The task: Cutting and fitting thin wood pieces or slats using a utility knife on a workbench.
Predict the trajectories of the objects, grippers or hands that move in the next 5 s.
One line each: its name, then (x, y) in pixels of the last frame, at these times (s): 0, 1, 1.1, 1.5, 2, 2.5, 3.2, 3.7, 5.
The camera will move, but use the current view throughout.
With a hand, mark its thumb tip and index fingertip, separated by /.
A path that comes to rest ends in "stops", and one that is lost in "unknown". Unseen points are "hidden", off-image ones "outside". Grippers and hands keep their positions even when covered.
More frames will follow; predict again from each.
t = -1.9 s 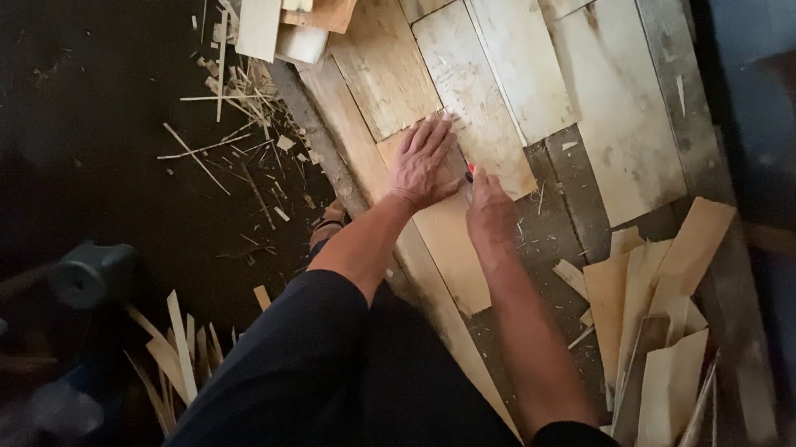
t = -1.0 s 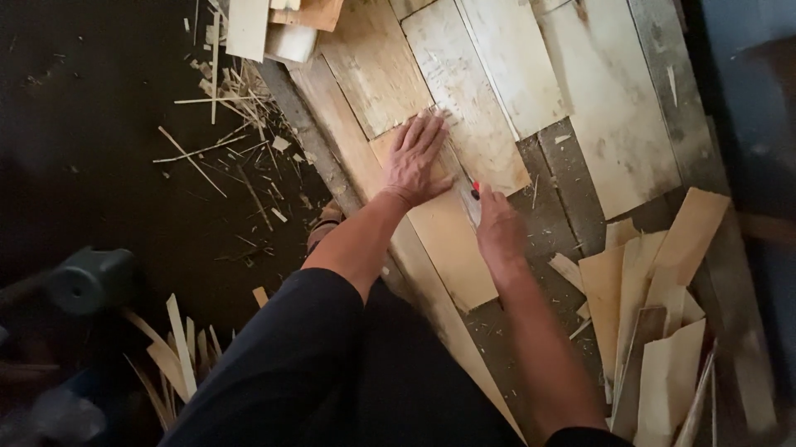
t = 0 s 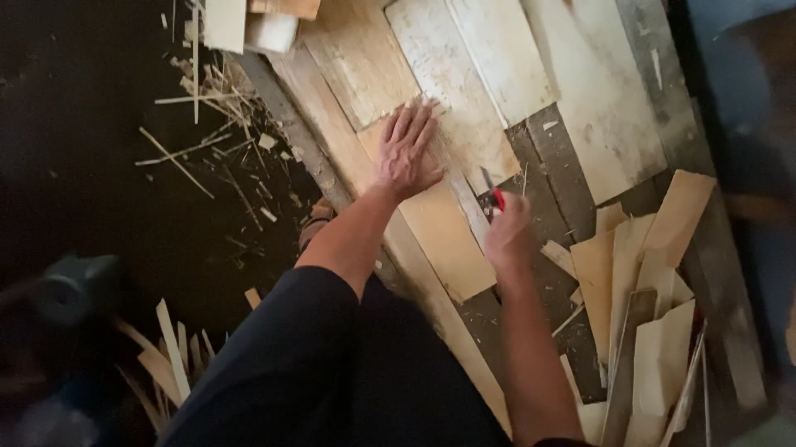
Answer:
red utility knife: (496, 199) (487, 125) (468, 115) (456, 104) (457, 100) (456, 103) (472, 160) (480, 169) (454, 143)
left hand: (441, 172)/(431, 118) (443, 171)/(423, 117) (444, 168)/(423, 116) (444, 168)/(425, 119) (442, 166)/(428, 120) (436, 160)/(426, 117) (440, 170)/(428, 113) (440, 168)/(432, 115) (440, 169)/(423, 100)
right hand: (503, 209)/(507, 194) (471, 145)/(471, 141) (449, 135)/(452, 129) (432, 127)/(440, 124) (436, 126)/(440, 121) (432, 122)/(441, 121) (476, 170)/(478, 149) (485, 182)/(484, 156) (472, 157)/(462, 136)

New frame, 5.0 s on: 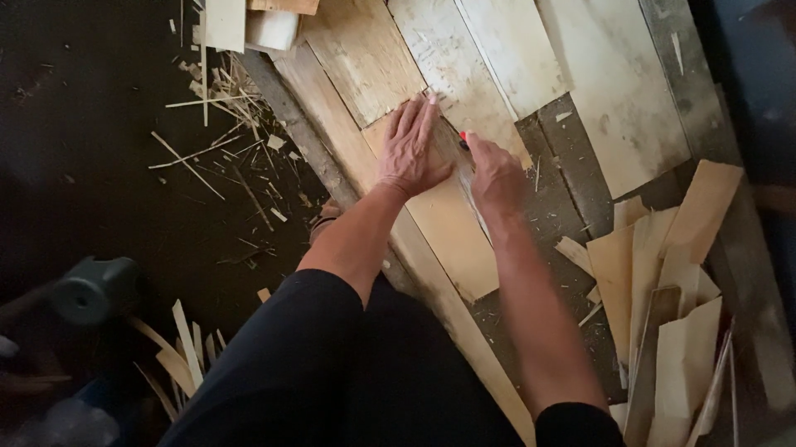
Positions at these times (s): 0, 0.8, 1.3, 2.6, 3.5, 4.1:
red utility knife: (464, 139) (463, 150) (473, 165) (503, 179) (446, 112) (446, 105)
left hand: (450, 166)/(431, 95) (448, 166)/(437, 111) (448, 167)/(437, 111) (443, 165)/(437, 112) (450, 166)/(429, 107) (448, 162)/(429, 107)
right hand: (483, 153)/(473, 131) (481, 169)/(471, 146) (487, 185)/(480, 160) (489, 185)/(502, 180) (438, 120)/(448, 122) (438, 112)/(450, 112)

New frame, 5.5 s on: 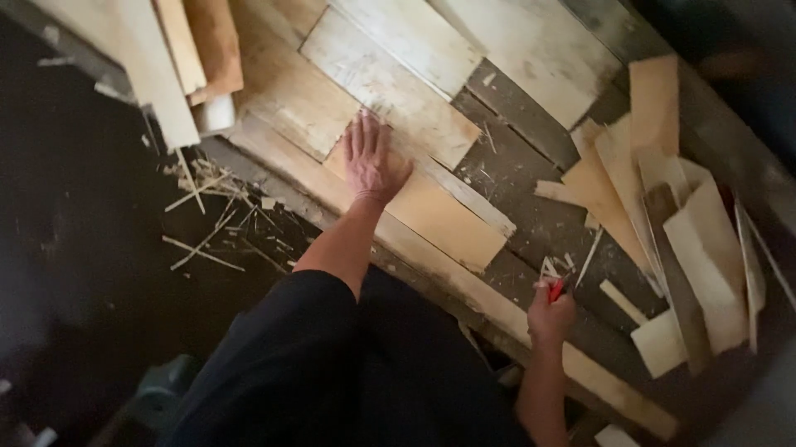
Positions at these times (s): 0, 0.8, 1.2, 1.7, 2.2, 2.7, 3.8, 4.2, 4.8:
red utility knife: (557, 288) (543, 316) (534, 313) (579, 303) (512, 230) stops
narrow pale wood strip: (453, 184) (453, 184) (453, 184) (453, 184) (422, 165) stops
left hand: (411, 160)/(385, 122) (404, 154)/(373, 118) (365, 137)/(338, 109) (317, 134)/(318, 100) (327, 140)/(333, 101) (334, 146)/(340, 109) stops
right hand: (544, 281)/(542, 282) (533, 308)/(531, 308) (523, 304)/(523, 303) (565, 291)/(573, 298) (499, 223)/(506, 230) (501, 228)/(507, 235) stops

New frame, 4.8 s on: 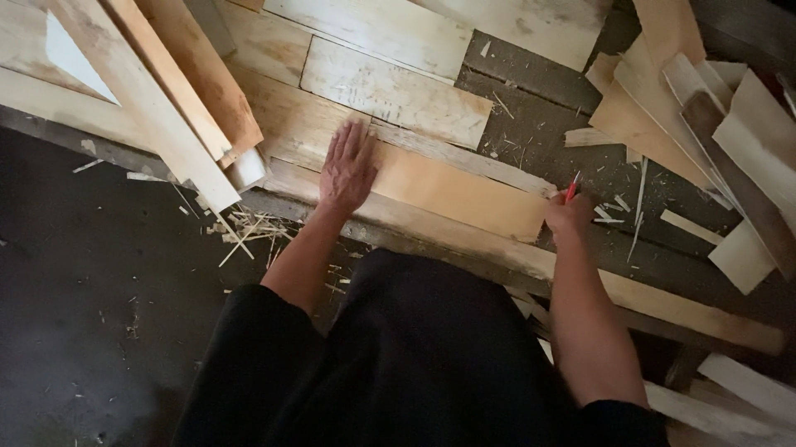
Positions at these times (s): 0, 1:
left hand: (374, 164)/(371, 127) (369, 157)/(353, 122)

